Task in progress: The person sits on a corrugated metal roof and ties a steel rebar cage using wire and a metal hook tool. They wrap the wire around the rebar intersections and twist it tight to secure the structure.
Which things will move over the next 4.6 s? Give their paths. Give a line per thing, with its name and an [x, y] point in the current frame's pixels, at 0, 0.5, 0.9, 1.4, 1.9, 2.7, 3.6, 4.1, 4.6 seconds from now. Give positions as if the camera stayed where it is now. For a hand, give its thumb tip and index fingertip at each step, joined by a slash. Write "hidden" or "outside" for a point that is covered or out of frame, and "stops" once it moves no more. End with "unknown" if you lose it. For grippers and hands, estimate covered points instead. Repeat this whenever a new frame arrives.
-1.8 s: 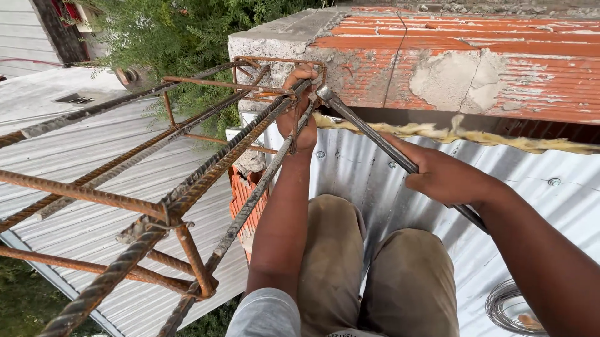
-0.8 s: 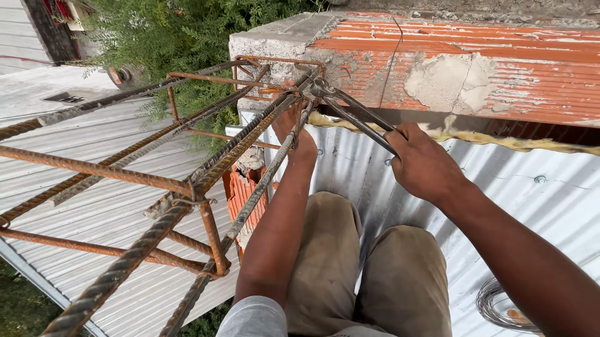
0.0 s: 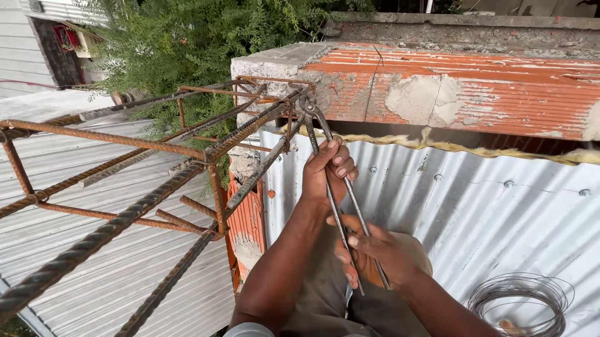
long-handled steel pincers: [341, 185] [366, 166] [382, 137] [385, 128] [403, 125] [383, 158] [348, 180] [387, 145] [397, 144]
left hand: [336, 144]/[334, 151] [355, 154]/[342, 118] [375, 139]/[351, 109] [371, 122]/[360, 98] [396, 126]/[372, 89] [345, 117]/[362, 121] [261, 148]/[241, 136] stops
right hand: [350, 238]/[329, 224] [413, 179]/[397, 171] [436, 130]/[438, 148] [441, 120]/[444, 137] [448, 118]/[452, 133] [419, 187]/[408, 180] [349, 230]/[364, 224] [449, 182]/[428, 172] [455, 184]/[423, 158]

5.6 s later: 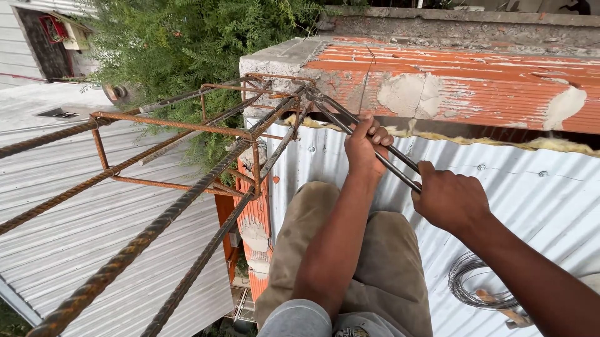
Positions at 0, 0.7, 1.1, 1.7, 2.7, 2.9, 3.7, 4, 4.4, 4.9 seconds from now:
long-handled steel pincers: [375, 145] [365, 158] [378, 130] [375, 140] [420, 189] [451, 231] [432, 253] [439, 261] stops
coil of tie wire: [487, 279] [487, 279] [487, 279] [487, 279] [487, 279] [487, 279] [487, 279] [497, 277] [482, 279] [503, 205]
left hand: [372, 116]/[366, 122] [350, 136]/[354, 130] [377, 105]/[386, 116] [348, 116]/[371, 119] [421, 161]/[413, 172] [450, 207]/[450, 216] [316, 238]/[315, 232] [316, 252]/[314, 245] [340, 258]/[336, 250] [457, 231]/[456, 218]
right hand: [417, 189]/[428, 182] [389, 194]/[372, 196] [419, 160]/[433, 148] [408, 181]/[414, 181] [448, 233]/[447, 229] [447, 270]/[451, 267] [418, 276]/[421, 269] [488, 273]/[501, 271] [522, 279]/[527, 294] [497, 248]/[524, 236]

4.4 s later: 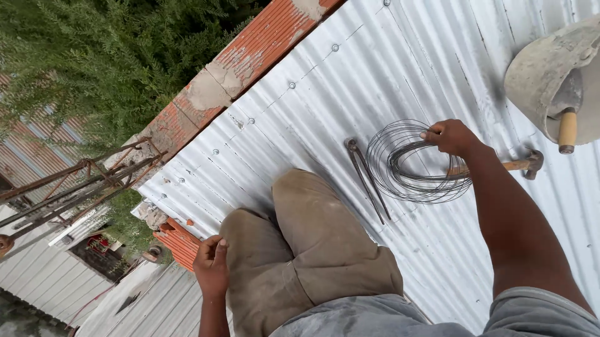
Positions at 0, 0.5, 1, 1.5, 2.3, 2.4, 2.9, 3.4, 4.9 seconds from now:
long-handled steel pincers: [367, 180] [367, 180] [369, 179] [335, 180] [291, 177] [282, 172] [291, 164] [288, 148] [279, 194]
coil of tie wire: [420, 163] [305, 100] [279, 112] [270, 119] [275, 111] [275, 112] [274, 110] [272, 110] [281, 106]
left hand: [223, 242]/[222, 238] [266, 149]/[268, 140] [237, 187]/[237, 171] [231, 197]/[228, 193] [211, 182]/[214, 172] [209, 186]/[212, 176] [212, 192]/[217, 186] [212, 183]/[218, 180] [252, 179]/[250, 183]
right hand: [421, 135]/[438, 143] [288, 136]/[284, 111] [365, 188]/[374, 181] [353, 203]/[330, 180] [292, 185]/[289, 162] [289, 186]/[282, 155] [293, 175]/[288, 163] [291, 163]/[288, 157] [277, 202]/[288, 197]

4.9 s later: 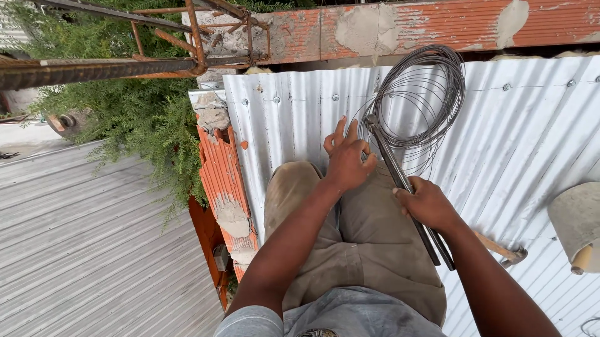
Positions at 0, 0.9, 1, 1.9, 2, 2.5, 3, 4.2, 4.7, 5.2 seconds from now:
long-handled steel pincers: [406, 187] [410, 190] [425, 196] [454, 202] [453, 196] [454, 216] [454, 216] hidden hidden hidden
short length of thin wire: hidden hidden hidden [245, 174] [286, 211] [321, 201] [498, 231] [219, 63] [204, 61] [210, 56]
left hand: [372, 153]/[366, 155] [386, 170]/[380, 172] [373, 174]/[369, 175] [246, 184]/[251, 181] [265, 185]/[269, 185] [310, 184]/[309, 182] [216, 194]/[189, 205] [243, 188]/[213, 197] [243, 185]/[219, 196] [240, 181]/[216, 196]
right hand: [397, 192]/[398, 192] [427, 204]/[424, 236] [422, 215]/[445, 225] [426, 208]/[438, 213] [430, 207]/[440, 207] [358, 228]/[347, 214] [503, 201]/[493, 188] [192, 13]/outside [171, 16]/[175, 7] [189, 12]/[195, 13]

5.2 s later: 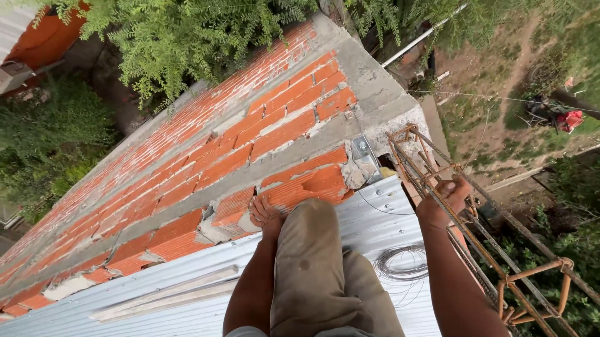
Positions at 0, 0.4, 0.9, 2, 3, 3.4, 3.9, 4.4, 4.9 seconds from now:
short length of thin wire: [429, 201] [431, 204] [433, 227] [451, 129] [446, 99] [454, 108] [444, 103] [435, 104] [429, 103]
left hand: [296, 206]/[264, 192] [269, 206]/[265, 194] [311, 205]/[294, 184] [433, 144]/[429, 163] [441, 154]/[440, 159] [452, 152]/[447, 159] [449, 152]/[448, 151] [449, 151]/[452, 150] [451, 161]/[447, 148]
right hand: [458, 185]/[453, 178] [456, 184]/[449, 178] [448, 218]/[446, 212] [492, 174]/[486, 164] [468, 183]/[474, 185] [475, 160]/[486, 143] [468, 160]/[469, 156] [462, 161]/[458, 154] [460, 162]/[458, 154]

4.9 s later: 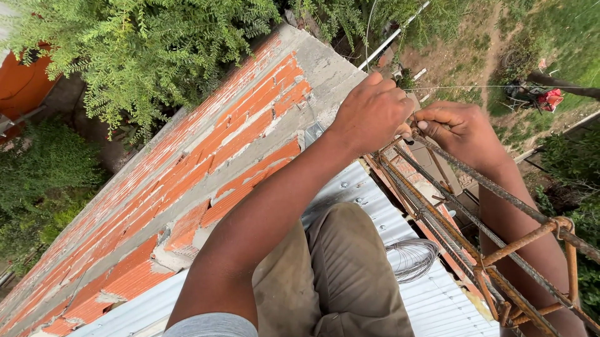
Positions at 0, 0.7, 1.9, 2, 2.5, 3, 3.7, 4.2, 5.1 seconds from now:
short length of thin wire: [367, 61] [354, 69] [355, 79] [357, 74] [343, 66] [383, 43] [331, 106] [377, 36] [450, 68]
left hand: [408, 129]/[400, 113] [402, 130]/[397, 114] [398, 120]/[390, 125] [400, 116]/[393, 121] [401, 131]/[382, 123] [402, 110]/[391, 111] [395, 126]/[380, 130] [407, 115]/[395, 100] [424, 108]/[422, 101]
right hand: [418, 126]/[414, 117] [420, 148]/[397, 126] [421, 127]/[407, 136] [423, 128]/[411, 149] [421, 130]/[437, 145] [448, 91]/[471, 123] [421, 111]/[406, 150] [418, 117]/[419, 151] [437, 115]/[410, 143]

